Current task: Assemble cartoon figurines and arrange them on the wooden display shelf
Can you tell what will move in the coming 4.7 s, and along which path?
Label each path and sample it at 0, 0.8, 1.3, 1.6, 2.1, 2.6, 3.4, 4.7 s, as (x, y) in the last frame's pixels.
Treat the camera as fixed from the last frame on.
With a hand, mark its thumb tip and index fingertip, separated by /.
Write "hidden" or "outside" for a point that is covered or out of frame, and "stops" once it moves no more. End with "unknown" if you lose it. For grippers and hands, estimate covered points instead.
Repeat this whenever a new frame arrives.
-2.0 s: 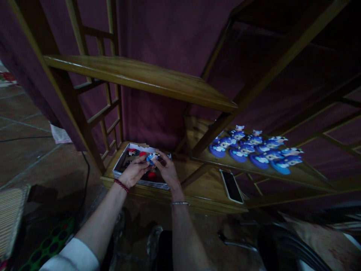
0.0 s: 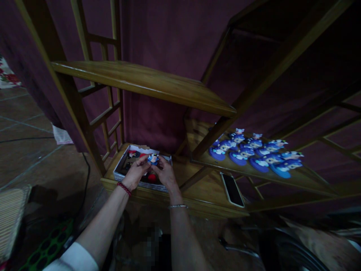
small cartoon figurine with a light blue base: (153, 159) (153, 161) (153, 161) (153, 163) (153, 163) (153, 163) (154, 170) (171, 199)
left hand: (152, 163)/(152, 154) (151, 160)/(151, 159) (153, 165)/(152, 158) (152, 166)/(152, 158) (153, 167)/(153, 161) (155, 169)/(156, 163) (155, 178)/(155, 168) (173, 213)/(169, 204)
right hand: (152, 166)/(154, 156) (151, 167)/(153, 157) (153, 165)/(153, 157) (154, 164)/(153, 158) (154, 164)/(153, 159) (153, 167)/(153, 160) (152, 177)/(153, 166) (169, 212)/(169, 195)

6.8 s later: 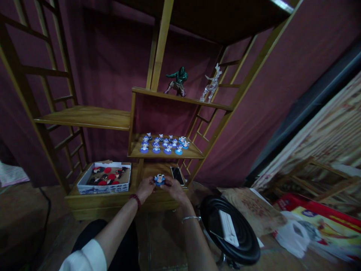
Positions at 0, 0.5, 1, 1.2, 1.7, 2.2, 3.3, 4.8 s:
small cartoon figurine with a light blue base: (160, 179) (168, 178) (175, 177) (178, 175) (185, 173) (191, 168) (198, 158) (194, 151)
left hand: (156, 185)/(158, 184) (163, 182)/(166, 182) (171, 181)/(174, 180) (173, 179)/(178, 179) (180, 176)/(184, 174) (186, 171)/(190, 170) (194, 162)/(197, 162) (194, 160)/(194, 150)
right hand: (159, 186)/(159, 179) (168, 184)/(167, 178) (175, 183)/(175, 176) (179, 182)/(178, 175) (185, 178)/(184, 172) (192, 174)/(190, 168) (198, 163)/(196, 158) (194, 155)/(194, 150)

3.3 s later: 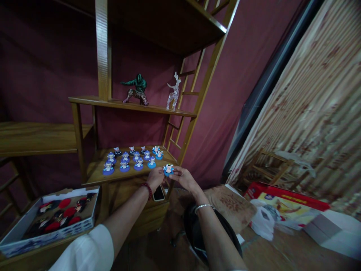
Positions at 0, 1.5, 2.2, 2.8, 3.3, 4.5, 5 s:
small cartoon figurine with a light blue base: (169, 170) (165, 161) stops
left hand: (165, 175)/(169, 174) (165, 172)/(166, 161) (165, 171)/(164, 161) stops
right hand: (168, 176)/(167, 170) (165, 166)/(165, 161) stops

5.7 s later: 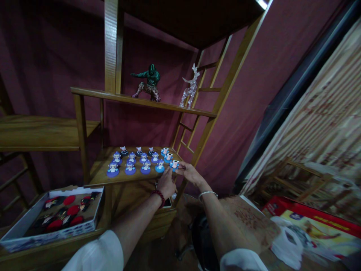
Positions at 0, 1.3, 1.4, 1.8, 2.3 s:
left hand: (172, 182)/(175, 167) (174, 183)/(176, 173) (173, 184)/(175, 174) (173, 182)/(173, 182) (176, 184)/(174, 178)
right hand: (175, 171)/(174, 166) (180, 163)/(178, 159) (180, 161)/(178, 158) (177, 156)/(175, 152) (169, 157)/(165, 152)

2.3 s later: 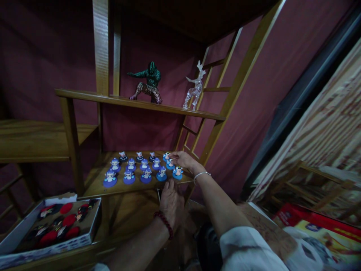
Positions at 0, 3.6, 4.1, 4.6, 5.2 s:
right hand: (172, 164)/(167, 158) (170, 156)/(168, 150) (175, 158)/(173, 154) (180, 165)/(176, 163) (175, 194)/(169, 187)

